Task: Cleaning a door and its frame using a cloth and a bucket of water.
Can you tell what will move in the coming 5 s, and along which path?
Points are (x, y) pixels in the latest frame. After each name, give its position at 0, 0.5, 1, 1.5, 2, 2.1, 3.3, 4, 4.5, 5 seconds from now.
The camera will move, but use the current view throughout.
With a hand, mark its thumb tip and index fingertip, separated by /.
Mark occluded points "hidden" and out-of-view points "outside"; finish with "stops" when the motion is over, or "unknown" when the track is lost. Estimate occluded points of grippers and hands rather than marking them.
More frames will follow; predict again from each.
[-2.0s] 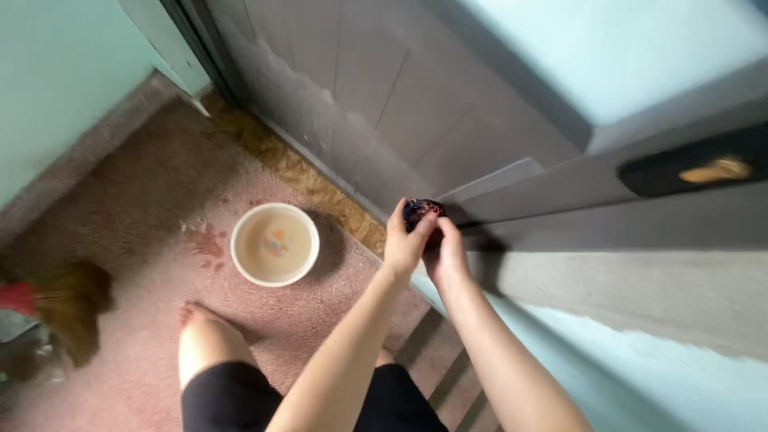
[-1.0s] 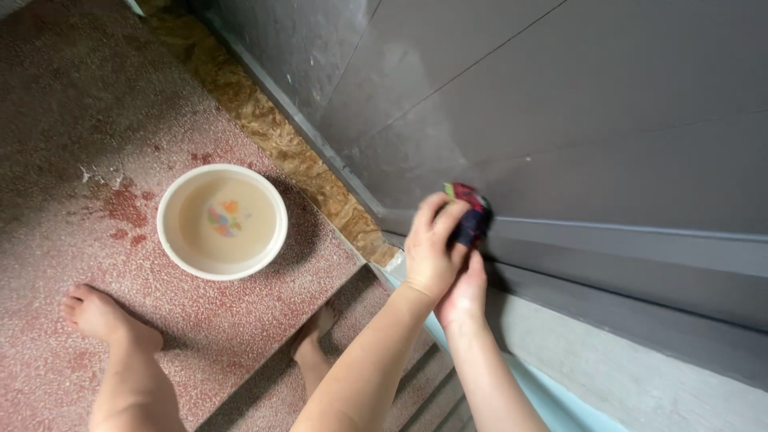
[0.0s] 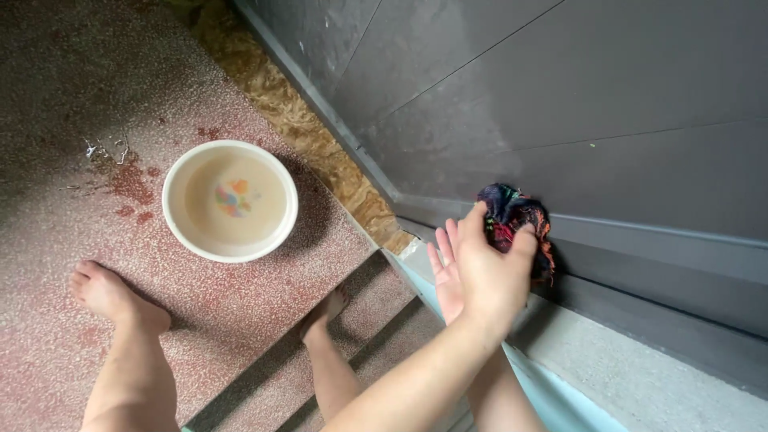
multicolored patterned cloth: (518, 228) (474, 204) (494, 157) (570, 173) (560, 159) (595, 164) (561, 119) (567, 88) (488, 7) (383, 41)
left hand: (308, 222)/(295, 214) (473, 198)/(448, 188) (496, 180)/(480, 153) (564, 212)/(572, 161) (549, 201)/(548, 158) (569, 213)/(587, 154) (531, 184)/(554, 118) (540, 160)/(573, 76) (473, 77)/outside (376, 59)/(354, 10)
right hand: (483, 237)/(464, 221) (486, 235)/(464, 219) (487, 227)/(465, 205) (495, 213)/(473, 184) (500, 214)/(470, 191) (497, 213)/(474, 189) (489, 210)/(474, 181) (487, 197)/(465, 167) (492, 189)/(452, 166) (489, 169)/(450, 150)

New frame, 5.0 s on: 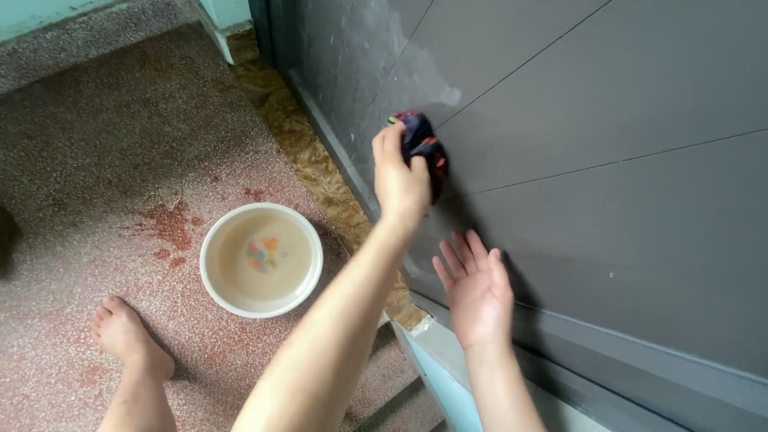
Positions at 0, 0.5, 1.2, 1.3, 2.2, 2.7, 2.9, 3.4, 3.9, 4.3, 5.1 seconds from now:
multicolored patterned cloth: (420, 146) (419, 106) (390, 72) (378, 68) (447, 29) (415, 188) (415, 256) (382, 308) (314, 375) (258, 422) (252, 428)
left hand: (414, 158)/(401, 125) (411, 138)/(410, 91) (386, 108)/(381, 59) (375, 97)/(370, 57) (442, 89)/(457, 17) (411, 183)/(404, 158) (408, 251)/(402, 228) (363, 302)/(373, 276) (292, 375)/(292, 348) outside/(206, 402) outside
right hand: (498, 251)/(466, 231) (483, 247)/(455, 228) (477, 251)/(451, 234) (474, 249)/(449, 232) (465, 256)/(439, 239) (467, 271)/(456, 253) (465, 274)/(457, 253) (446, 299)/(437, 274) (338, 380)/(346, 333) (308, 387)/(302, 372) (334, 368)/(317, 363)

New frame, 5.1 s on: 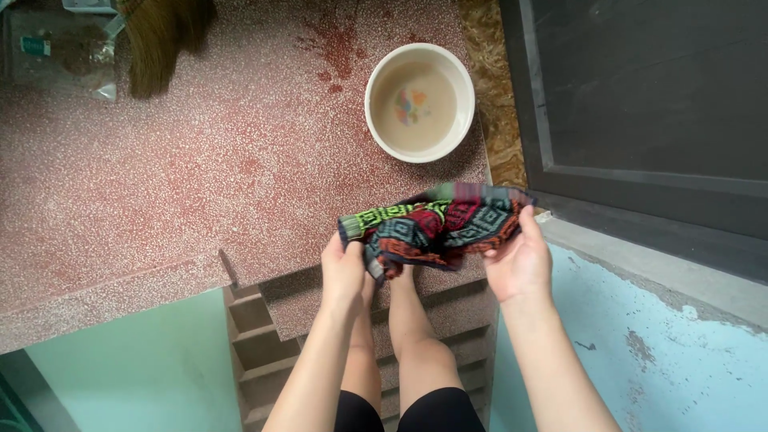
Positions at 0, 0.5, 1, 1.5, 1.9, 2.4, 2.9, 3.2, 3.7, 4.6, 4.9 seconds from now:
multicolored patterned cloth: (432, 228) (477, 211) (379, 247) (429, 244) (418, 203) (450, 215) (480, 222) (533, 249) (598, 243) outside outside
left hand: (358, 239)/(367, 224) (347, 243)/(353, 243) (422, 329)/(438, 323) (382, 245)/(386, 244) (409, 231)/(409, 220) (439, 222)/(441, 203) (435, 258)/(440, 198) (504, 273)/(504, 243) (583, 226)/(585, 230) outside outside/(733, 95)
right hand: (530, 206)/(508, 200) (607, 212)/(578, 195) (409, 216)/(396, 221) (437, 234)/(416, 227) (465, 224)/(460, 207) (462, 239)/(491, 202) (482, 238)/(488, 226) (558, 249)/(558, 226) (615, 249)/(640, 207) (737, 216)/(740, 192) (706, 237)/(678, 224)

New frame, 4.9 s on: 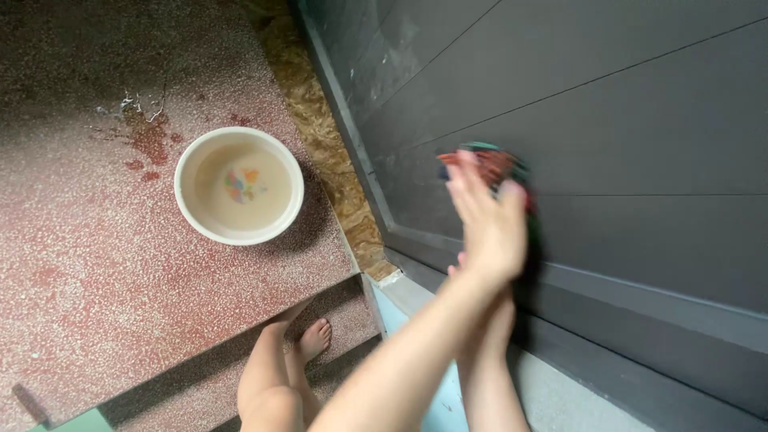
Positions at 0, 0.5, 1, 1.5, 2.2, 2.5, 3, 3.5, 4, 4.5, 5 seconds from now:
multicolored patterned cloth: (492, 175) (526, 166) (505, 169) (432, 99) (430, 114) (431, 111) (479, 177) (411, 142) (448, 179) (489, 205) (434, 199)
left hand: (512, 186)/(461, 157) (554, 203)/(525, 154) (531, 187)/(480, 152) (454, 105)/(414, 86) (447, 123)/(410, 109) (446, 117)/(410, 96) (498, 190)/(459, 165) (418, 138)/(396, 144) (458, 176)/(427, 171) (508, 214)/(467, 195) (437, 196)/(417, 190)
right hand: (500, 279)/(485, 267) (498, 261)/(489, 239) (505, 242)/(489, 218) (483, 230)/(463, 216) (485, 227)/(461, 215) (478, 227)/(458, 213) (480, 241)/(460, 231) (460, 252)/(452, 233) (457, 267)/(444, 258) (442, 271)/(436, 255) (446, 273)/(449, 254)

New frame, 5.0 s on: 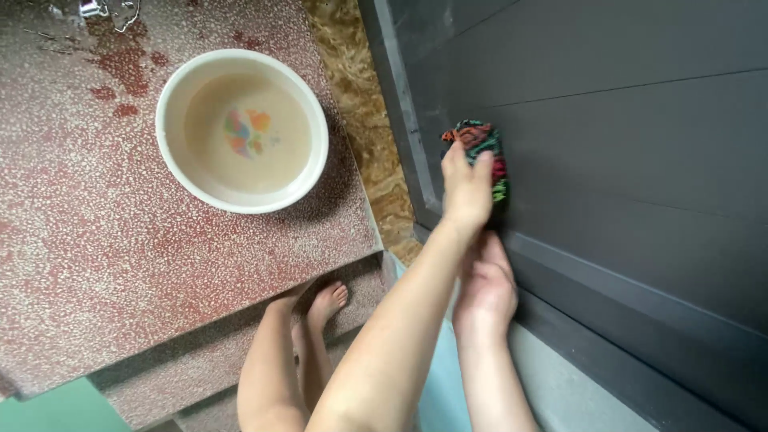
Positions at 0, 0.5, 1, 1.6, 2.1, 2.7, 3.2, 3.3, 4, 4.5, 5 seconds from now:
multicolored patterned cloth: (479, 156) (419, 214) (476, 114) (431, 112) (421, 52) (397, 60) (416, 138) (392, 88) (384, 103) (406, 153) (409, 194)
left hand: (485, 153)/(456, 138) (375, 224)/(383, 187) (371, 218)/(366, 191) (372, 221)/(369, 199) (365, 209)/(363, 191) (340, 204)/(339, 187) (348, 198)/(349, 184) (350, 199)/(350, 184) (351, 197)/(350, 184) (349, 201)/(350, 189) (341, 210)/(342, 199)
right hand: (479, 256)/(483, 227) (439, 204)/(424, 185) (456, 183)/(443, 117) (422, 132)/(413, 106) (418, 80)/(402, 53) (394, 68)/(385, 54) (412, 143)/(413, 138) (398, 93)/(394, 81) (393, 110)/(391, 102) (405, 162)/(404, 157) (413, 201)/(411, 196)

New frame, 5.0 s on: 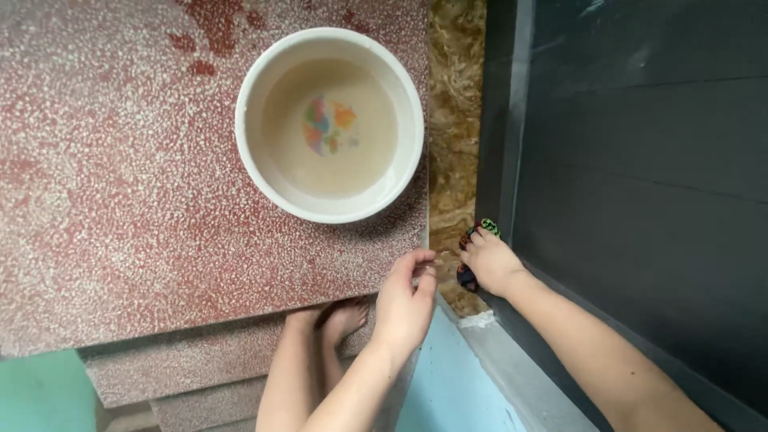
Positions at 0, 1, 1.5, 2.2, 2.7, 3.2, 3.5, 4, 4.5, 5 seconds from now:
multicolored patterned cloth: (476, 251) (499, 238) (543, 302) (592, 387) (517, 333) (679, 424) (589, 318) (642, 410) (515, 297) (482, 272)
left hand: (432, 270)/(433, 255) (440, 277)/(440, 259) (472, 327)/(470, 302) (531, 422)/(532, 386) (525, 373)/(499, 308) outside/(679, 399) (574, 332)/(576, 284) (604, 422)/(662, 387) (504, 305)/(504, 271) (474, 283)/(488, 264)
right hand: (479, 261)/(476, 254) (496, 248)/(497, 242) (547, 319)/(546, 294) (577, 393)/(585, 373) (488, 349)/(502, 325) (549, 426)/(536, 376) (525, 379)/(510, 345) (511, 371)/(494, 344) (469, 340)/(465, 331) (450, 312)/(440, 294)

